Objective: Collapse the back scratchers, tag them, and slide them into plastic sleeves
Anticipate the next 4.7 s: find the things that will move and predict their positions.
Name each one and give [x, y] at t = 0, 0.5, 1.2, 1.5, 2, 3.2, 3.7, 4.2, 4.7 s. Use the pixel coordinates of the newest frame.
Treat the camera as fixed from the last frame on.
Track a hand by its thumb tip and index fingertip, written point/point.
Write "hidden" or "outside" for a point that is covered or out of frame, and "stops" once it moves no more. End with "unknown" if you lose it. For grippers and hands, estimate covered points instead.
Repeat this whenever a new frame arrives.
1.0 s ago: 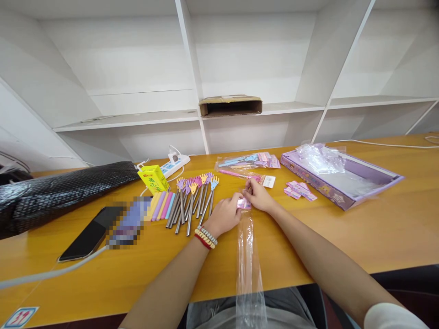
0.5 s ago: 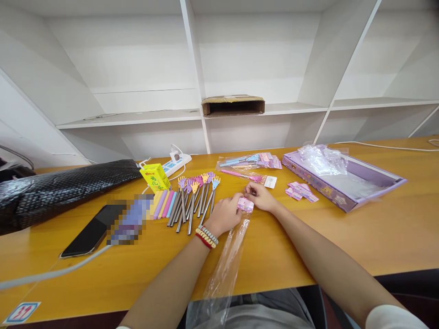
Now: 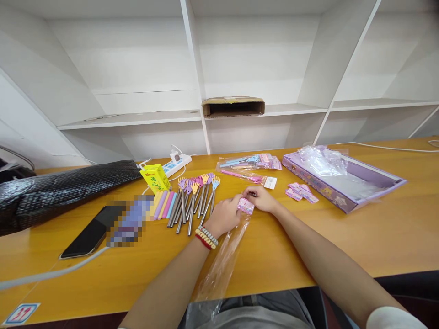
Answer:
clear plastic sleeve: [228, 249] [233, 250] [235, 251] [236, 251] [236, 251] [236, 251] [237, 251] stops

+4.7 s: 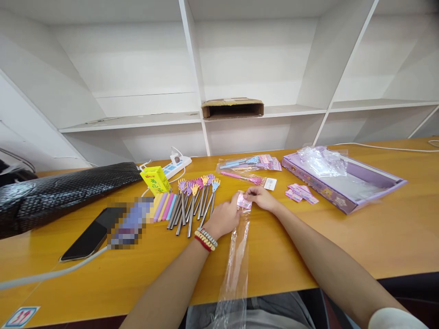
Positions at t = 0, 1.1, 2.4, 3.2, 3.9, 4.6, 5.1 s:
pink paper tag: [244, 202] [244, 203] [252, 181] [256, 180] [244, 190] [245, 193] [248, 196]
right hand: [244, 197]/[246, 199] [244, 200]/[246, 202] [256, 181]/[254, 179] [259, 181]/[258, 179] [250, 194]/[246, 194] [250, 195]/[249, 193] [250, 199]/[252, 196]

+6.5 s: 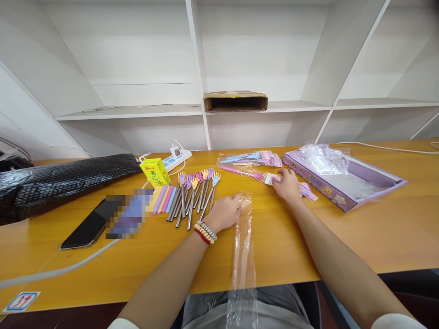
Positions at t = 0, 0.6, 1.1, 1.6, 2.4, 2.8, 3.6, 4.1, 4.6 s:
clear plastic sleeve: [244, 239] [245, 239] [250, 242] [252, 244] [276, 249] [281, 246] [270, 231] [256, 215] [247, 205]
pink paper tag: [277, 179] [284, 193] stops
left hand: [240, 207]/[242, 196] [246, 208]/[249, 189] [249, 207]/[247, 191] [249, 210]/[243, 201] [250, 209]/[244, 203] [248, 207]/[242, 209] [234, 189]/[233, 189] [253, 210]/[248, 205] [247, 206]/[247, 207]
right hand: [275, 179]/[277, 174] [254, 190]/[248, 189] [250, 196]/[250, 199] [250, 201]/[248, 200] [250, 200]/[248, 200] [250, 200]/[248, 200] [249, 203]/[248, 203] [254, 183]/[254, 184] [248, 197]/[248, 197]

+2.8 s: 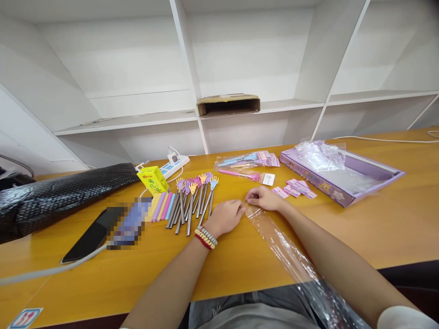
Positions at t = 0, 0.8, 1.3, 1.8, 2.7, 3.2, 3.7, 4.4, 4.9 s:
clear plastic sleeve: [281, 247] [269, 231] [254, 217] [245, 207] [252, 191] [251, 188] [250, 191] stops
left hand: [246, 209]/[241, 211] [231, 192]/[230, 192] [251, 212]/[247, 207] [245, 208]/[246, 209] [247, 214]/[248, 201] [248, 215]/[248, 203] [248, 213]/[248, 204] [244, 210]/[245, 212] [243, 208]/[245, 191]
right hand: [248, 202]/[246, 202] [247, 205]/[246, 204] [251, 184]/[251, 186] [246, 199]/[246, 199] [249, 190]/[253, 195] stops

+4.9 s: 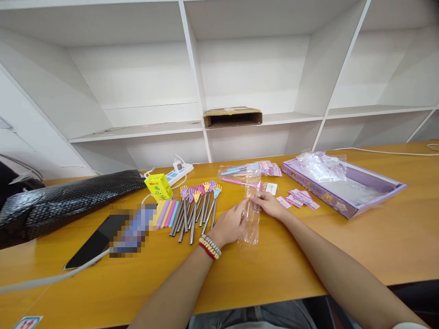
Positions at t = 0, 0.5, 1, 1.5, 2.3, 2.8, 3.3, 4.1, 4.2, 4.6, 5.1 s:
clear plastic sleeve: [252, 203] [242, 194] [248, 197] [254, 199] [250, 207] [250, 209] [250, 203] [251, 196] [251, 196] [249, 197] [248, 199]
left hand: [246, 217]/[249, 199] [235, 205]/[239, 194] [241, 209]/[245, 197] [248, 217]/[251, 204] [251, 223]/[250, 201] [251, 224]/[252, 205] [248, 222]/[253, 208] [247, 222]/[252, 207] [248, 222]/[253, 208] [248, 223]/[253, 211] [250, 224]/[254, 215]

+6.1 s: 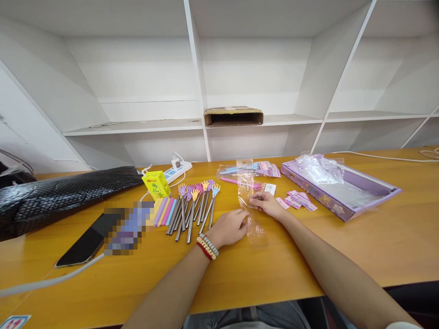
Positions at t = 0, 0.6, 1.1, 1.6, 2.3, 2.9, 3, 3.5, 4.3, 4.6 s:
left hand: [249, 225]/[251, 217] [249, 225]/[251, 220] [248, 226]/[250, 222] [249, 226]/[249, 223] [250, 227]/[250, 223] [251, 227]/[250, 223] [251, 227]/[250, 223] [251, 227]/[250, 224] [251, 218]/[251, 209] [244, 211]/[248, 205]
right hand: [250, 200]/[250, 202] [249, 202]/[250, 204] [248, 205]/[248, 207] [248, 205]/[248, 208] [249, 208]/[248, 209] [249, 208]/[248, 209] [249, 208]/[248, 210] [249, 209]/[248, 209] [250, 204]/[253, 209] [251, 200]/[257, 208]

